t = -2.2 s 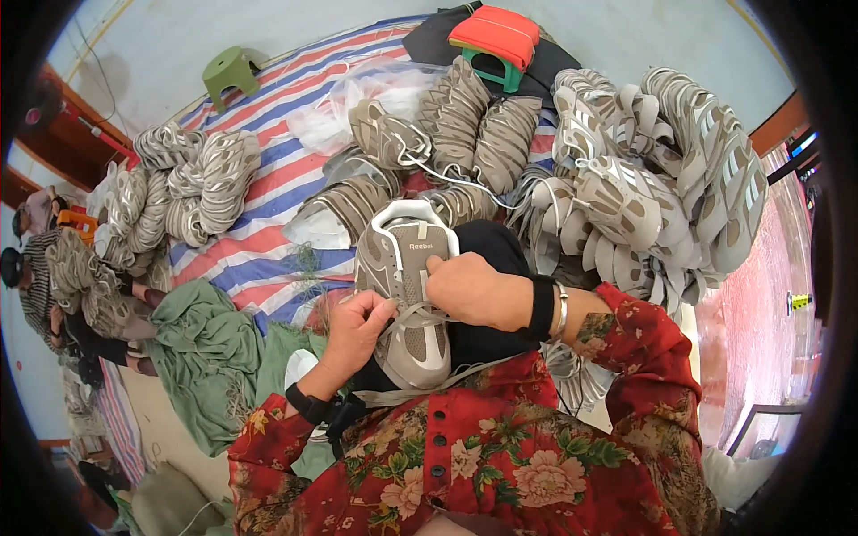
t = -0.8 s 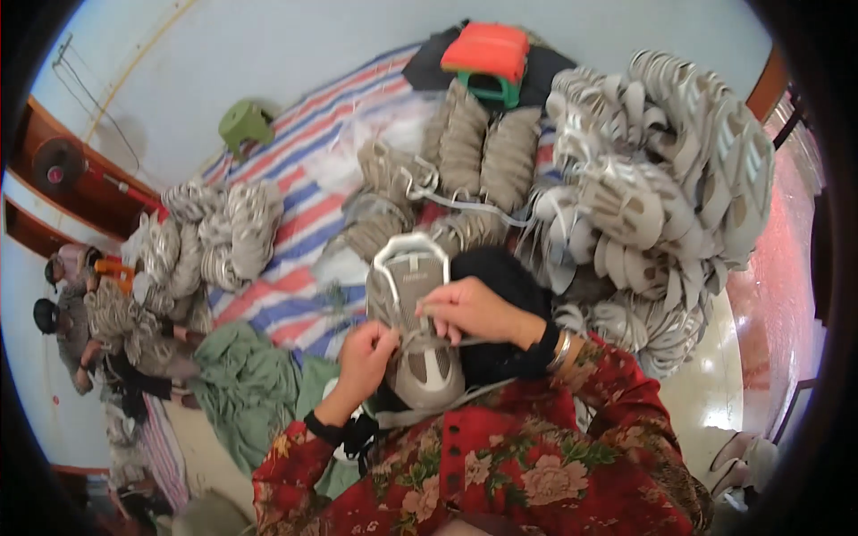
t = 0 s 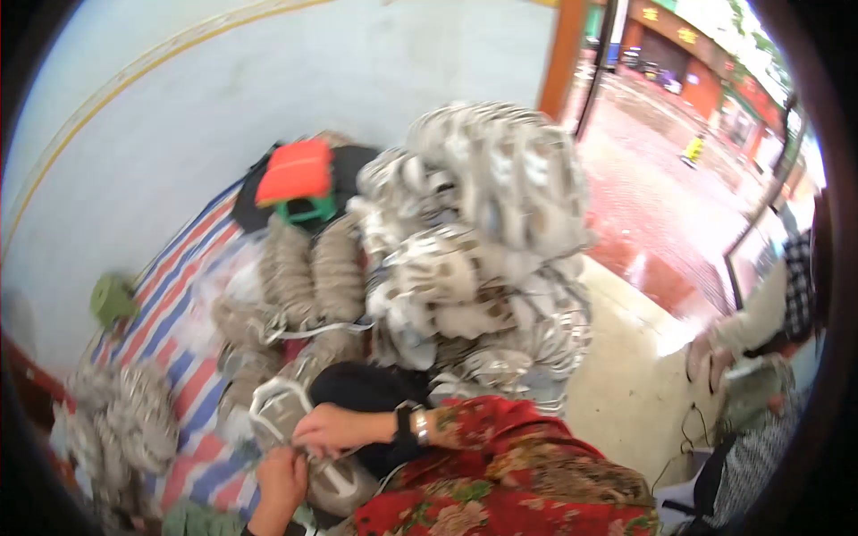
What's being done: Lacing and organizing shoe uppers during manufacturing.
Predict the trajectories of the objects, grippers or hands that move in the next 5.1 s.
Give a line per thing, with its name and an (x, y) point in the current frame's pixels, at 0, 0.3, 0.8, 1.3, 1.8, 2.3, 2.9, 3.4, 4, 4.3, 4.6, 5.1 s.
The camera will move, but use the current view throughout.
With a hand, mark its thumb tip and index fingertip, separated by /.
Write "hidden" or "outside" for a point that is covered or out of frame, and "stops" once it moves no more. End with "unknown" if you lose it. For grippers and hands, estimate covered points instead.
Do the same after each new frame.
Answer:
taupe and white Reebok shoe upper: (308, 449) (302, 439) (293, 431) (320, 443) (319, 449) (315, 442) stops
taupe flat shoelace: (316, 460) (312, 454) (307, 448) (317, 451) (259, 478) (291, 455) (312, 450) stops
left hand: (304, 457)/(296, 459) (299, 452)/(289, 443) (291, 457)/(286, 448) (281, 416)/(291, 422) (292, 422)/(299, 409) (148, 481)/(151, 483) (306, 482)/(300, 483) (286, 450)/(278, 458) (295, 466)/(290, 471) (270, 455)/(270, 458) (229, 430)/(230, 430) (194, 444)/(195, 444)
right hand: (302, 439)/(302, 446) (302, 435)/(305, 440) (303, 433)/(304, 439) (294, 432)/(296, 441) (239, 398)/(241, 419) (517, 160)/(506, 156) (331, 413)/(337, 415) (335, 398)/(337, 397) (392, 372)/(385, 380) (364, 457)/(362, 450) (348, 429)/(345, 422) (336, 429)/(335, 430)

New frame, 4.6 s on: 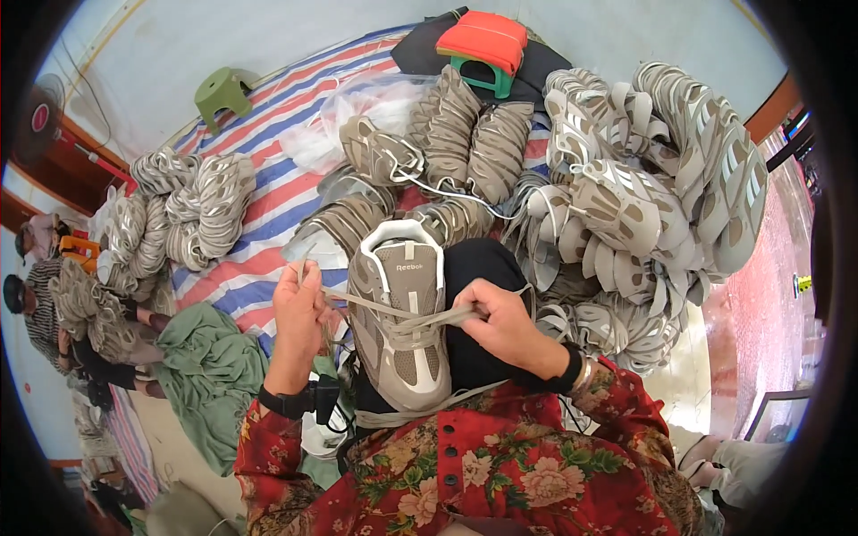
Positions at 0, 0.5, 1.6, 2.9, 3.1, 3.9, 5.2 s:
taupe and white Reebok shoe upper: (401, 315) (401, 315) (401, 315) (406, 312) (402, 314) (411, 296) (403, 314)
left hand: (313, 267)/(313, 266) (257, 268)/(257, 269) (357, 315)/(366, 315) (386, 321)/(374, 323) (377, 319)/(374, 309) (375, 277)/(373, 289) (376, 351)/(375, 340)
right hand: (459, 321)/(461, 312) (446, 315)/(442, 314) (457, 316)/(459, 311) (455, 318)/(455, 312) (440, 317)/(440, 312) (408, 253)/(405, 259) (481, 258)/(474, 275)

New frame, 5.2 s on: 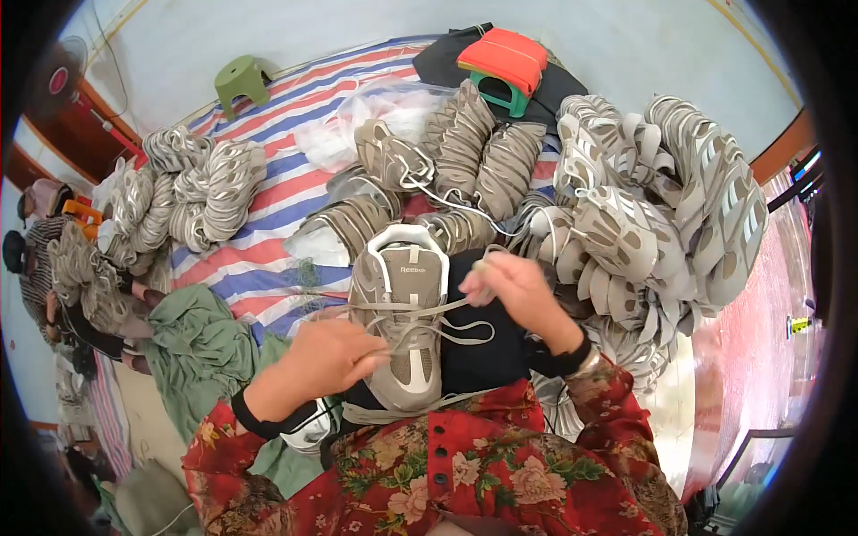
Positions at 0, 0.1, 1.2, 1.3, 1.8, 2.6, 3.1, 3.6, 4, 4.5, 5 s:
left hand: (372, 348)/(372, 337) (364, 355)/(365, 345) (333, 293)/(329, 286) (323, 283)/(319, 276) (208, 248)/(205, 237) (284, 298)/(284, 307) (371, 321)/(369, 340) (370, 319)/(368, 330) (382, 304)/(373, 313) (378, 321)/(381, 302) (400, 314)/(390, 311)
right hand: (483, 269)/(474, 285) (465, 274)/(464, 288) (453, 348)/(450, 346) (457, 350)/(453, 352) (438, 333)/(437, 323) (517, 289)/(513, 281) (448, 312)/(451, 310) (450, 318)/(445, 313) (452, 306)/(448, 298) (439, 308)/(443, 299) (438, 306)/(446, 301)

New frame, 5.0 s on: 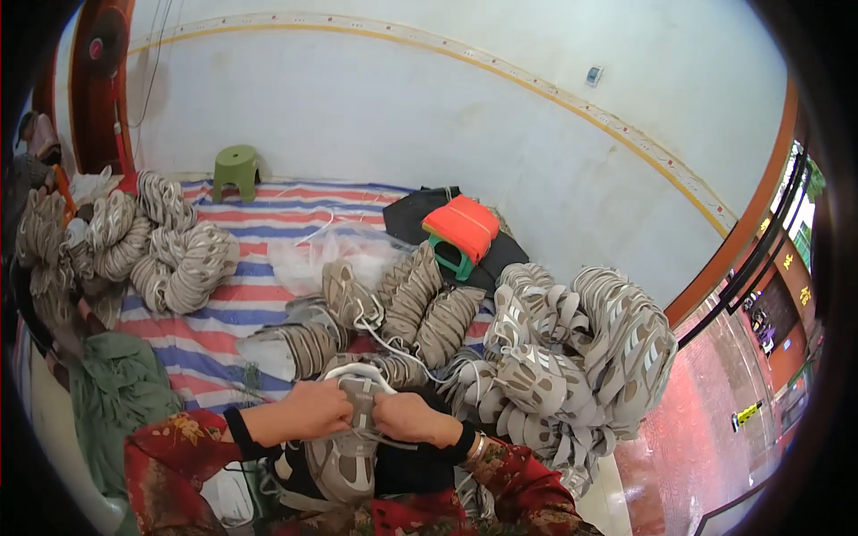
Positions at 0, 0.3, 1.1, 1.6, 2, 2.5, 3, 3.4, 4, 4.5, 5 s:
taupe flat shoelace: (358, 434) (365, 425) (368, 431) (365, 430) (365, 431) (372, 435) (384, 438) (369, 436) (352, 426) (356, 430) (357, 431)
left hand: (349, 422)/(341, 419) (359, 388)/(354, 390) (352, 414)/(353, 406) (342, 415)/(344, 403) (353, 412)/(356, 408) (362, 415)/(368, 407) (367, 422)/(370, 416) (364, 418)/(371, 412) (432, 492)/(432, 484) (359, 401)/(352, 395) (348, 412)/(342, 407)
right hand: (379, 424)/(386, 421) (398, 382)/(398, 384) (400, 414)/(390, 411) (402, 415)/(392, 414) (404, 415)/(393, 415) (408, 404)/(399, 401) (399, 381)/(396, 381) (383, 393)/(381, 390) (380, 397)/(381, 396) (382, 412)/(383, 407) (374, 414)/(378, 412)

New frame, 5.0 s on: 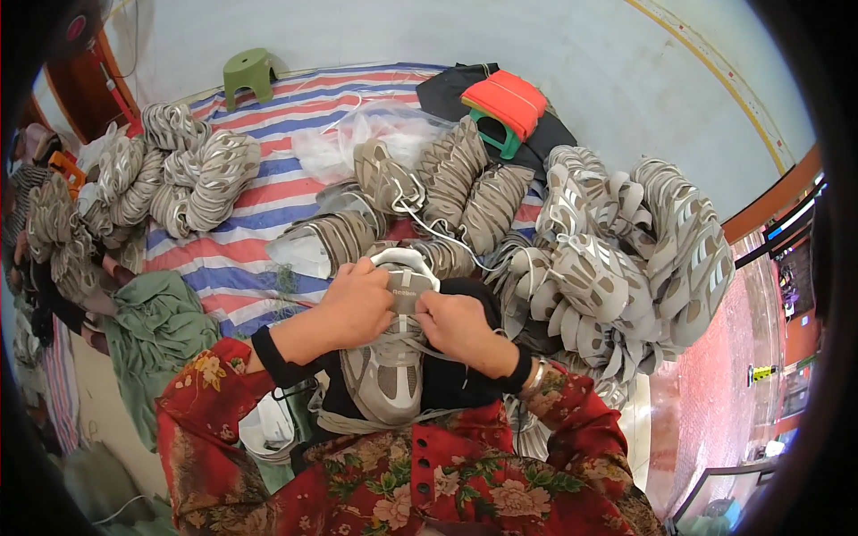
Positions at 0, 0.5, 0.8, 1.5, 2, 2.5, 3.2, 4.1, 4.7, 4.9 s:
left hand: (387, 317)/(380, 311) (387, 330)/(381, 321) (381, 321)/(375, 315) (397, 327)/(387, 317) (397, 328)/(388, 318) (396, 329)/(389, 322) (387, 336)/(374, 330) (250, 232)/(280, 223) (166, 238)/(178, 234) (335, 327)/(342, 326)
right hand: (417, 316)/(421, 313) (406, 325)/(399, 328) (418, 331)/(409, 320) (418, 333)/(403, 322) (418, 338)/(402, 327) (418, 341)/(403, 325) (456, 299)/(446, 284) (458, 324)/(447, 330) (540, 347)/(553, 352) (477, 330)/(478, 325)

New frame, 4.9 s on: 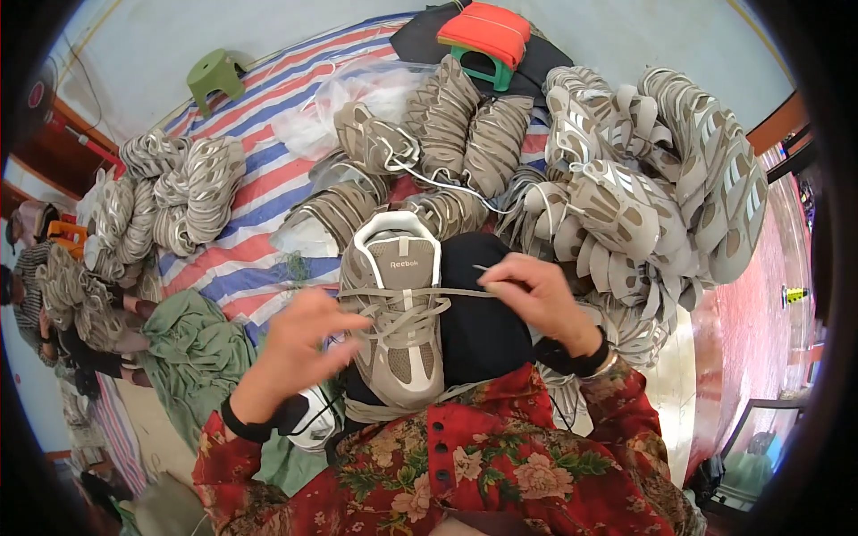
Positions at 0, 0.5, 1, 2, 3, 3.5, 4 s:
left hand: (331, 322)/(339, 318) (361, 280)/(353, 286) (367, 286)/(364, 270) (250, 259)/(251, 257) (340, 299)/(347, 293) (359, 302)/(358, 315) (373, 297)/(359, 301)
right hand: (490, 292)/(490, 287) (454, 287)/(449, 274) (473, 294)/(475, 293) (450, 289)/(445, 278) (448, 294)/(449, 290) (447, 298)/(445, 291) (444, 284)/(440, 275)

